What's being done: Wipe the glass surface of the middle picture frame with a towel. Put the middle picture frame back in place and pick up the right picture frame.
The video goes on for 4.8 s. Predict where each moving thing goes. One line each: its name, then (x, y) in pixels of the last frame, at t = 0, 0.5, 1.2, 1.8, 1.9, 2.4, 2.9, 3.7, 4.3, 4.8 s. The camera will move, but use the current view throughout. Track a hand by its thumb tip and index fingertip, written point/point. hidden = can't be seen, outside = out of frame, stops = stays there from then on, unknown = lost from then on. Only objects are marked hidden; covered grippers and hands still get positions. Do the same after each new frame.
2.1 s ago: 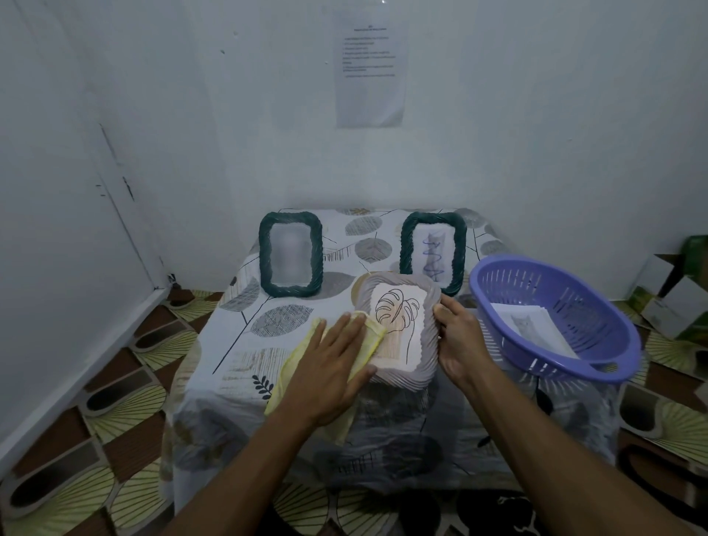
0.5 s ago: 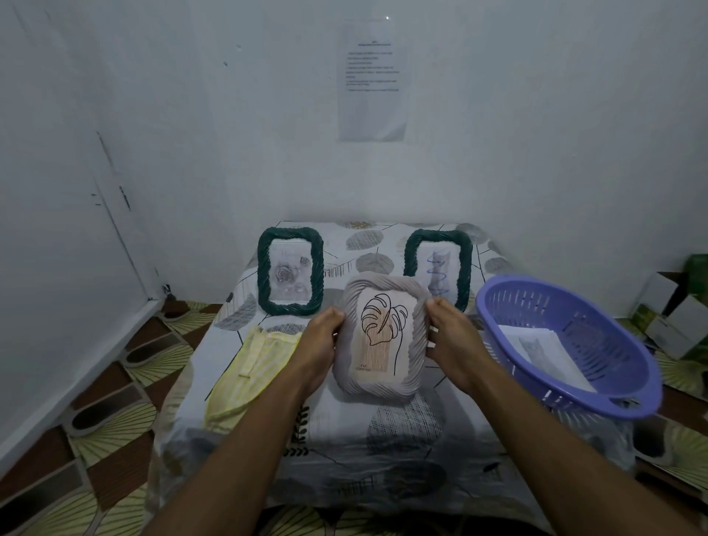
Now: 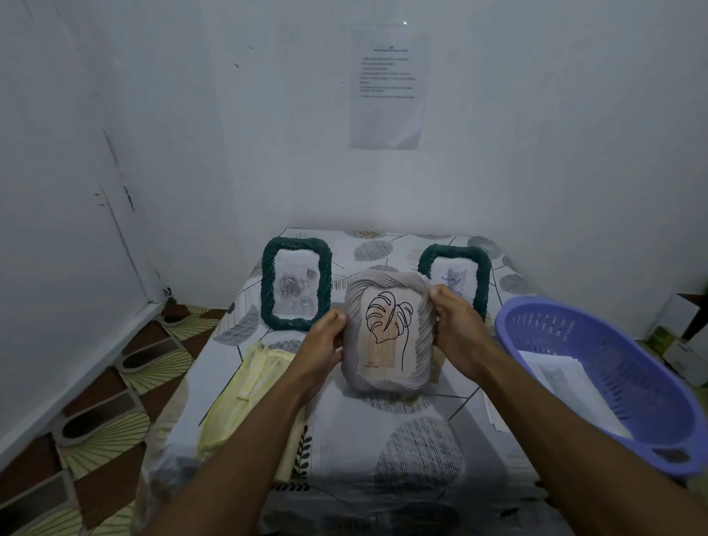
gray picture frame with leaf drawing: (388, 330) (382, 279) (370, 285) (373, 287) stops
dark green picture frame: (454, 283) (454, 283) (454, 283) (454, 283) (454, 283) (454, 283) (454, 283) (453, 291) (463, 274) (433, 329)
white paper with gray drawing: (454, 281) (454, 281) (454, 281) (454, 281) (454, 281) (454, 281) (454, 281) (453, 291) (464, 274) (433, 330)
left hand: (346, 317)/(356, 326) (336, 350)/(332, 352) (333, 354)/(331, 354) (334, 355)/(330, 355) (333, 356)/(330, 355) (334, 356)/(330, 355) (343, 365)/(335, 358) (390, 372)/(378, 352) (387, 372)/(380, 354) (390, 331)/(396, 322)
right hand: (429, 291)/(412, 294) (416, 247)/(408, 250) (405, 259)/(398, 261) (402, 254)/(398, 254) (400, 251)/(399, 249) (409, 259)/(413, 243) (412, 375)/(414, 355) (484, 261)/(488, 246) (498, 258)/(496, 253) (477, 298)/(475, 294)

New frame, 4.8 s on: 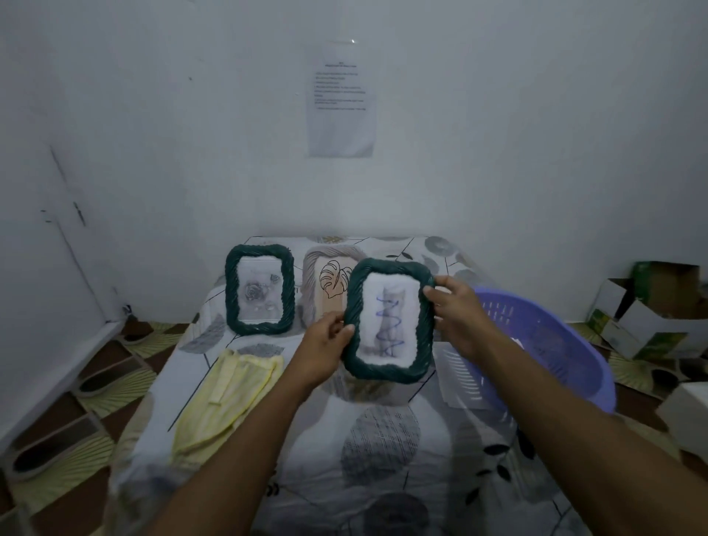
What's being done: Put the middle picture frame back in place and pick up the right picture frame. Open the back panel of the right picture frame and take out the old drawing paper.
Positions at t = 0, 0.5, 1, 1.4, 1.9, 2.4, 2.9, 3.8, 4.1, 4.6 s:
dark green picture frame: (388, 320) (375, 327) (367, 355) (364, 391) (363, 396) (378, 369) (366, 349) (369, 348) (370, 350) (382, 377)
brown cardboard back panel: hidden hidden (366, 358) (365, 393) (363, 398) (378, 370) (366, 351) (369, 349) (371, 351) (383, 376)
left hand: (348, 324)/(355, 316) (369, 343)/(365, 338) (341, 326)/(314, 294) (329, 324)/(324, 324) (322, 335)/(326, 328) (327, 348)/(334, 334) (331, 352)/(328, 325) (339, 389)/(322, 329) (336, 387)/(325, 331) (342, 382)/(352, 369)
right hand: (424, 289)/(421, 286) (363, 293)/(389, 275) (406, 314)/(402, 293) (392, 330)/(398, 328) (400, 335)/(396, 334) (420, 324)/(419, 319) (394, 357)/(407, 321) (398, 390)/(407, 326) (404, 385)/(408, 329) (422, 376)/(408, 352)

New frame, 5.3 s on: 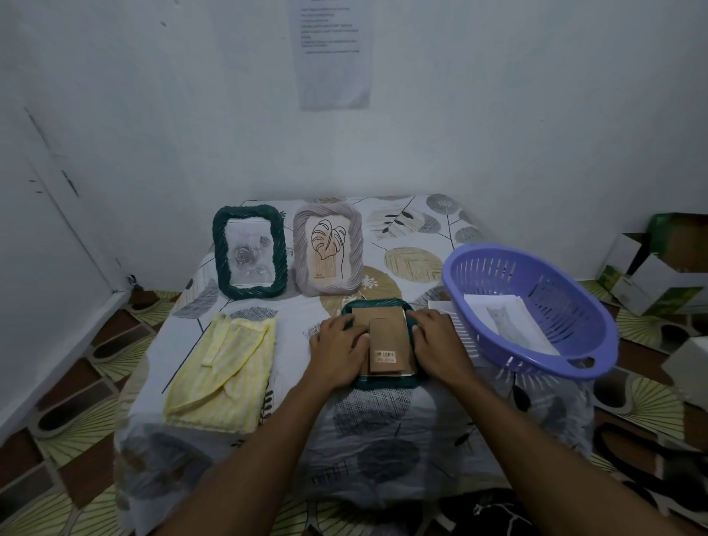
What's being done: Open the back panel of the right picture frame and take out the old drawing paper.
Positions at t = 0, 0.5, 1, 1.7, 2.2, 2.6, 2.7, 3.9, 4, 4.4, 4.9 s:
brown cardboard back panel: (383, 341) (386, 334) (360, 330) (298, 349) (297, 349) (291, 348) stops
white paper with gray drawing: hidden hidden (376, 344) (376, 344) (376, 344) (376, 344) (376, 344) (362, 334) (365, 335) (423, 314) (447, 330)
left hand: (364, 331)/(367, 323) (374, 323)/(374, 315) (333, 318)/(333, 296) (296, 335)/(288, 328) (301, 347)/(294, 325) (302, 337)/(296, 319) (328, 333)/(319, 323) (335, 323)/(343, 310) (340, 321)/(348, 308) (393, 305)/(394, 292) (407, 327)/(416, 316)
right hand: (416, 326)/(407, 313) (421, 324)/(412, 311) (414, 330)/(405, 315) (403, 339)/(404, 323) (400, 337)/(401, 321) (393, 333)/(398, 318) (395, 334)/(397, 319) (399, 315)/(393, 300) (409, 296)/(403, 280) (468, 306)/(467, 291) (480, 294)/(478, 279)

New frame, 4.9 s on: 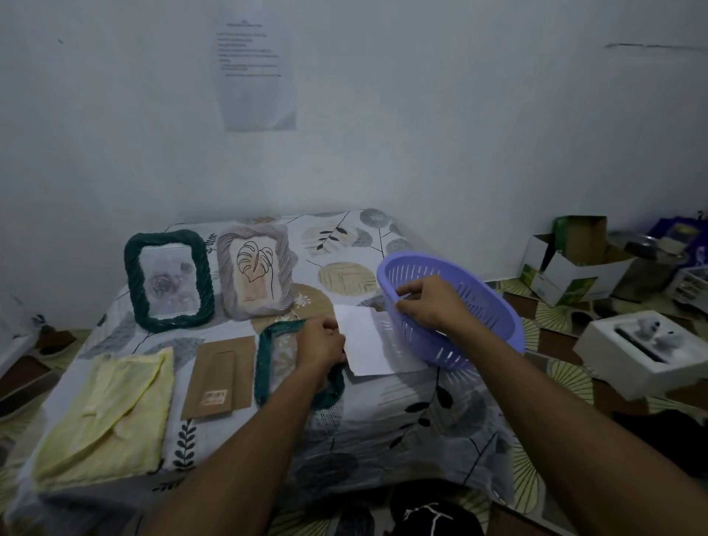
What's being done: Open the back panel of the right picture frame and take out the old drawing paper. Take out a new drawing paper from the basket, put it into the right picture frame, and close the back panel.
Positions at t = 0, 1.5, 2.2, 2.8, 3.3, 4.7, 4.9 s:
white paper with gray drawing: hidden (421, 326) (419, 313) (430, 307) (430, 283) (266, 358) (265, 359)
left hand: (338, 341)/(346, 330) (388, 305)/(369, 285) (389, 304)/(369, 284) (390, 305)/(369, 284) (382, 292)/(367, 280) (283, 362)/(276, 345) (281, 367)/(276, 346)
right hand: (398, 303)/(397, 289) (402, 319)/(426, 319) (413, 314)/(419, 297) (410, 307)/(410, 299) (430, 266)/(432, 267) (316, 354)/(319, 343) (317, 354)/(319, 343)

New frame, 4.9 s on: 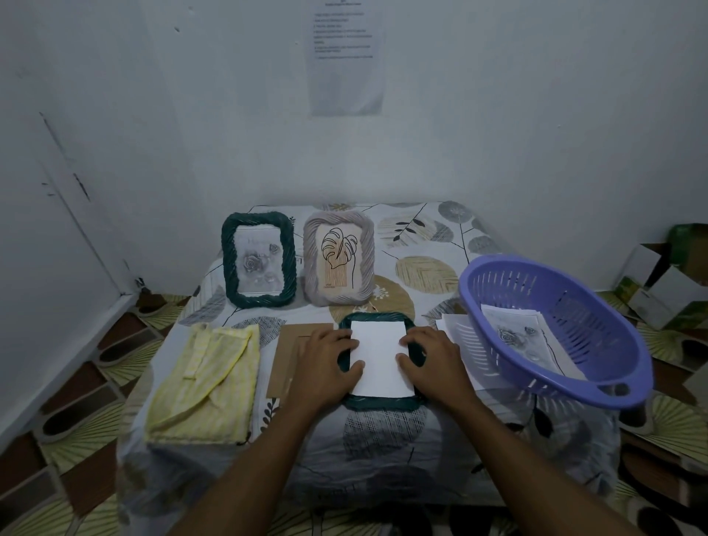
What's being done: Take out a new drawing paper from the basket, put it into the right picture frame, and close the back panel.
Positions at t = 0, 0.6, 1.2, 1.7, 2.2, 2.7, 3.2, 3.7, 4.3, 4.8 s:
brown cardboard back panel: (294, 360) (294, 360) (302, 359) (316, 335) (382, 335) (381, 349) (382, 359) stops
white paper with gray drawing: (381, 359) (383, 361) (388, 372) (388, 372) (388, 372) hidden hidden hidden hidden hidden
left hand: (363, 360)/(357, 337) (362, 349)/(355, 334) (315, 351)/(296, 351) (328, 327)/(309, 320) (369, 321)/(365, 309) (362, 357)/(356, 327) (362, 362)/(357, 334) (363, 350)/(358, 342) (363, 352)/(357, 341) (364, 350)/(358, 336)
right hand: (399, 351)/(401, 340) (399, 352)/(401, 340) (399, 352)/(401, 340) (402, 344)/(403, 333) (407, 331)/(412, 303) (407, 345)/(405, 314) (403, 351)/(410, 343) (405, 344)/(411, 323) (405, 341)/(407, 318) (406, 344)/(409, 327)

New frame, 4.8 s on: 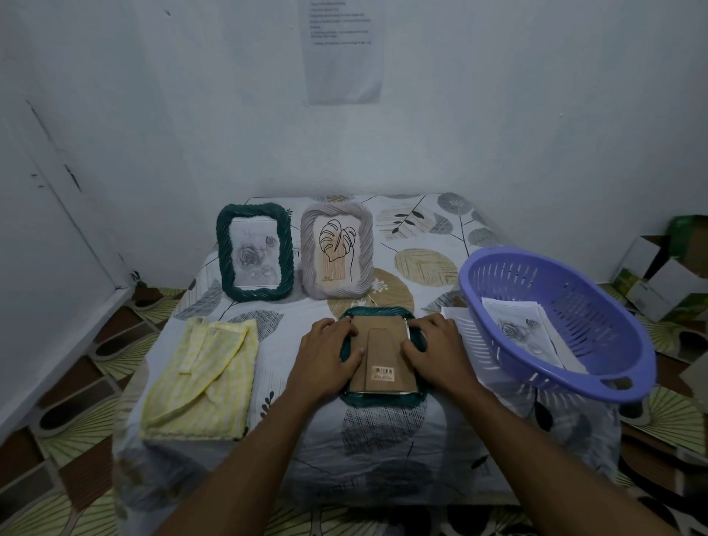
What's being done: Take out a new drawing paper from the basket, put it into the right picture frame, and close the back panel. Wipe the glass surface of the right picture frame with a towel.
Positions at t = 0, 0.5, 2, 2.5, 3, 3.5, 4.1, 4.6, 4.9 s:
yellow checked towel: (205, 378) (205, 378) (205, 378) (205, 378) (205, 378) (205, 378) (205, 378) (204, 379) (192, 386)
dark green picture frame: (382, 357) (382, 357) (382, 357) (382, 357) (380, 356) (377, 323) (352, 340) (352, 359) (345, 355)
brown cardboard back panel: (382, 354) (381, 354) (381, 357) (381, 357) (382, 355) (378, 311) hidden hidden hidden
white paper with gray drawing: hidden hidden hidden hidden hidden hidden (331, 388) (320, 401) (314, 397)
left hand: (363, 345)/(357, 330) (362, 344)/(356, 326) (355, 400)/(343, 384) (355, 401)/(349, 386) (357, 366)/(353, 357) (408, 320)/(371, 310) (285, 327)/(303, 331) (227, 348)/(224, 346) (286, 320)/(295, 324)
right hand: (406, 338)/(408, 321) (400, 337)/(405, 318) (414, 407)/(421, 389) (408, 406)/(414, 388) (433, 369)/(423, 357) (421, 318)/(419, 306) (390, 321)/(379, 306) (386, 335)/(378, 323) (382, 333)/(373, 322)

